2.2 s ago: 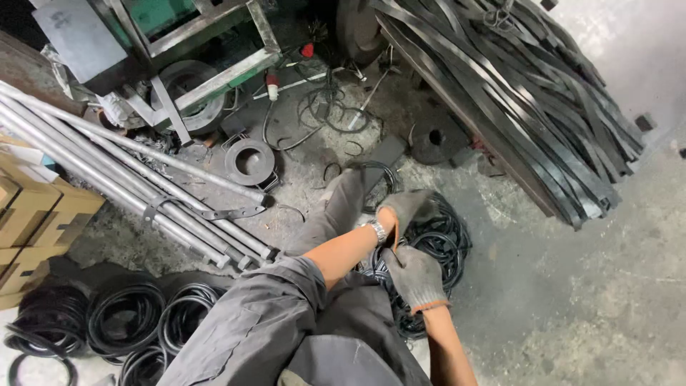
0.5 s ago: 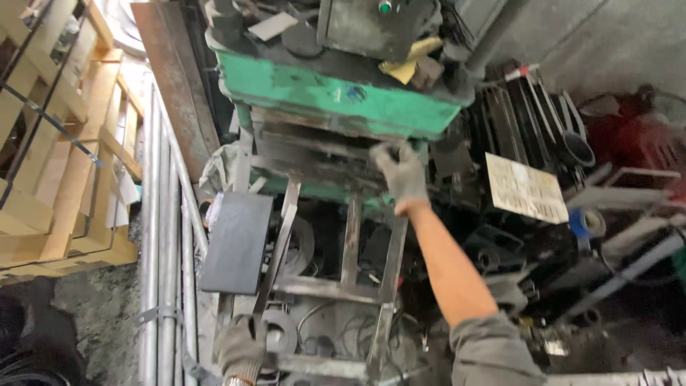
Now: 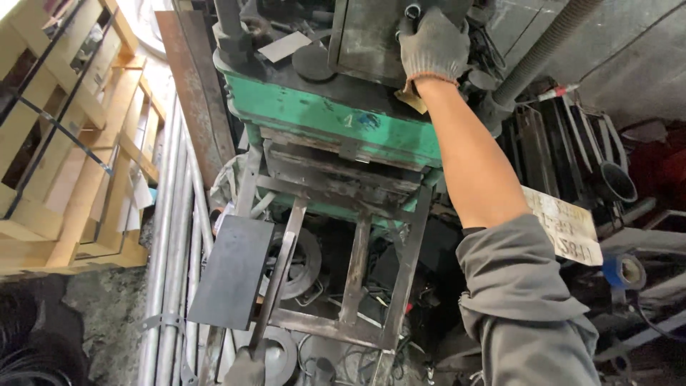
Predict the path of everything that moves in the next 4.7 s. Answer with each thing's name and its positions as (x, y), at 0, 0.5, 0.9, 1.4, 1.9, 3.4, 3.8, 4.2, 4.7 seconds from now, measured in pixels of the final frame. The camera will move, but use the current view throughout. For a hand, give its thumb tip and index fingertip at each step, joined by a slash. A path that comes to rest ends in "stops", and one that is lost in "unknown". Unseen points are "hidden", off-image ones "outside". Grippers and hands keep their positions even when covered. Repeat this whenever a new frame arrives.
long flat metal bar: (266, 297) (262, 294) (258, 310) (268, 268) stops
flat steel ring mold lid: hidden hidden hidden hidden hidden hidden (360, 166) (354, 175) (341, 269)
grooved steel ring mold base: hidden hidden hidden hidden hidden hidden hidden (355, 180) (341, 273)
right hand: (403, 21)/(425, 26) (411, 49)/(421, 62) (359, 122)/(364, 136) outside/(247, 356) outside (336, 149)/(343, 150) (335, 155)/(353, 152) (329, 215)/(346, 221) (299, 341)/(317, 344)

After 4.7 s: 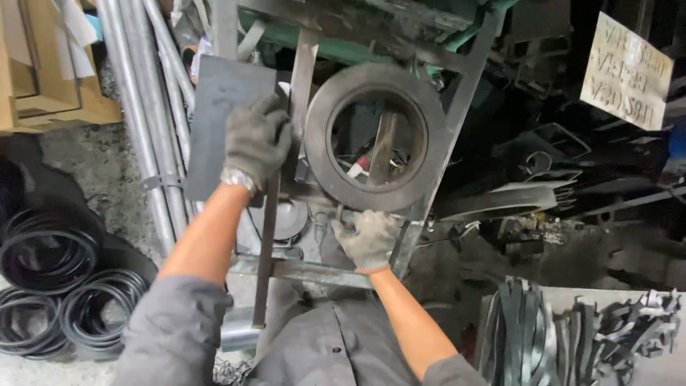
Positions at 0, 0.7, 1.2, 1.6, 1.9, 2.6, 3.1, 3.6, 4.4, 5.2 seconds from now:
long flat metal bar: (270, 209) (274, 195) (297, 233) (339, 376) outside outside outside outside outside outside
flat steel ring mold lid: (375, 137) (357, 228) (359, 235) stops
grooved steel ring mold base: (375, 142) (358, 227) stops
left hand: (292, 136)/(286, 127) (277, 247)/(264, 240) (340, 343)/(334, 330) (330, 341)/(320, 342) (342, 354)/(335, 352) (317, 382)/(313, 372) (313, 384)/(314, 374) outside (314, 385)/(316, 375) (320, 383)/(322, 365)
right hand: (331, 222)/(351, 225) (320, 333)/(338, 327) (329, 377)/(328, 359) outside outside outside outside unknown

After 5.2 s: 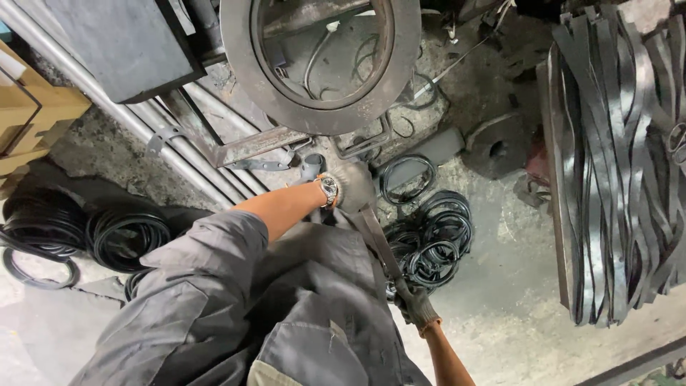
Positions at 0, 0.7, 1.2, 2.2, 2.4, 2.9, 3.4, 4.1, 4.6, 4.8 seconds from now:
long flat metal bar: (379, 244) (380, 253) (371, 230) (261, 90) (247, 65) (237, 53) stops
flat steel ring mold lid: (319, 48) (319, 48) (319, 48) (319, 48) (319, 48) (313, 25) outside outside outside outside
thin black rubber scrap: hidden hidden hidden hidden hidden hidden hidden (115, 28) outside (250, 20)
left hand: (362, 215)/(359, 201) (353, 234)/(357, 211) (320, 205)/(319, 199) (249, 174)/(250, 170) (253, 172)/(244, 171) (357, 155)/(355, 146) (217, 138)/(256, 149) (83, 123)/(107, 102) (23, 111)/(42, 75) (25, 109)/(43, 74)
right hand: (398, 280)/(401, 302) (408, 336)/(408, 346) (424, 319)/(425, 324) (243, 148)/(250, 125) outside outside outside outside (214, 19)/outside (222, 92)/(221, 86)

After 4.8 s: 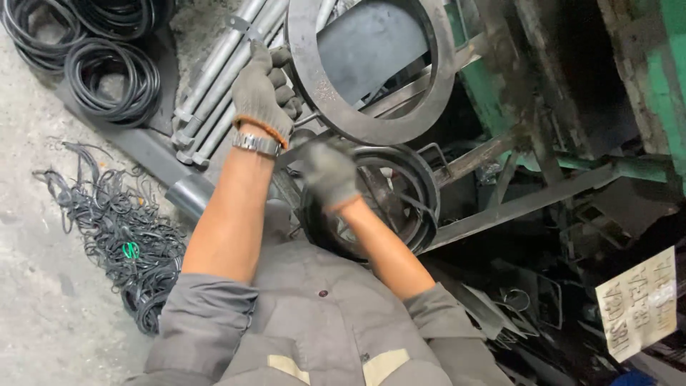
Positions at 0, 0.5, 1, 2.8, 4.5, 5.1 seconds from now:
flat steel ring mold lid: (370, 59) (362, 72) (357, 94) (359, 71) stops
grooved steel ring mold base: (370, 198) (370, 198) (370, 198) (367, 221) (361, 209) (360, 212)
black molded rubber ring: (370, 198) (370, 198) (370, 198) (369, 217) (479, 257) (286, 337)
thin black rubber scrap: (359, 182) (420, 297) (435, 332) hidden hidden hidden
left hand: (253, 41)/(284, 56) (253, 62)/(278, 76) (251, 75)/(268, 87) (311, 264)/(300, 277) (300, 258)/(297, 260) (291, 244)/(290, 258)
right hand: (305, 164)/(309, 157) (417, 379)/(432, 363) outside (403, 198)/(395, 210) (550, 292)/(574, 287) unknown

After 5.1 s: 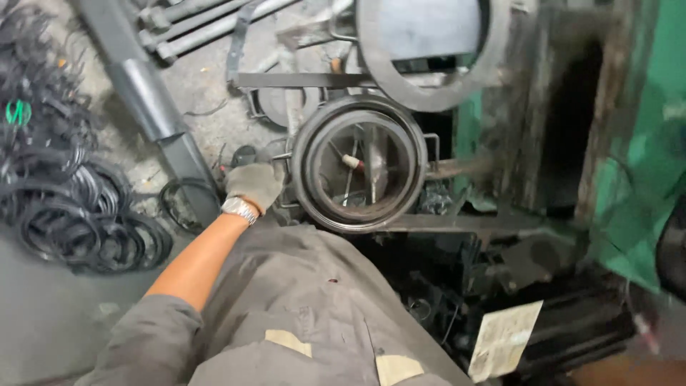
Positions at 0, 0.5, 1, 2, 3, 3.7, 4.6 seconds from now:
grooved steel ring mold base: (359, 164) (369, 170) (359, 159) (355, 158) (351, 178) stops
black molded rubber ring: (341, 200) (109, 182) (79, 188) stops
left hand: (279, 165)/(266, 181) (284, 185)/(267, 158) (209, 179)/(199, 167) (268, 156)/(261, 154) (277, 184)/(262, 169) (291, 317)/(283, 288) (312, 385)/(313, 376)

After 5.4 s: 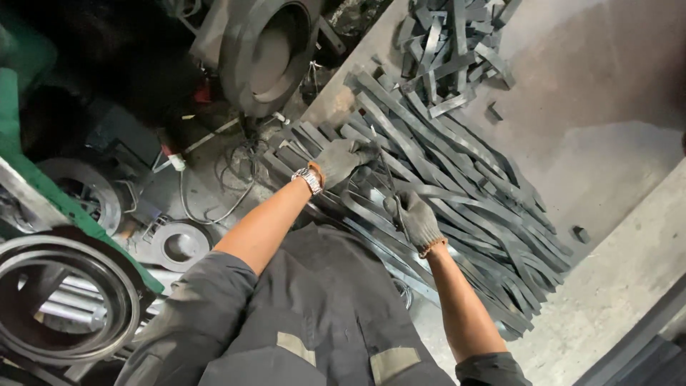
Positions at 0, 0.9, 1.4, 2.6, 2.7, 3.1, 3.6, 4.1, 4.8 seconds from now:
metal scissors: (388, 180) (446, 146) (460, 134) hidden hidden hidden hidden hidden hidden
long black rubber strip: (413, 191) (399, 185) (386, 161) outside outside outside outside (1, 370) outside
left hand: (373, 154)/(372, 159) (444, 116)/(441, 122) (372, 127)/(370, 118) outside outside outside (120, 353)/(101, 357) (79, 297)/(73, 293) (61, 302)/(66, 299)
right hand: (384, 197)/(396, 199) (430, 171)/(437, 176) (391, 178)/(406, 146) outside outside outside outside outside (12, 247)/(7, 228)

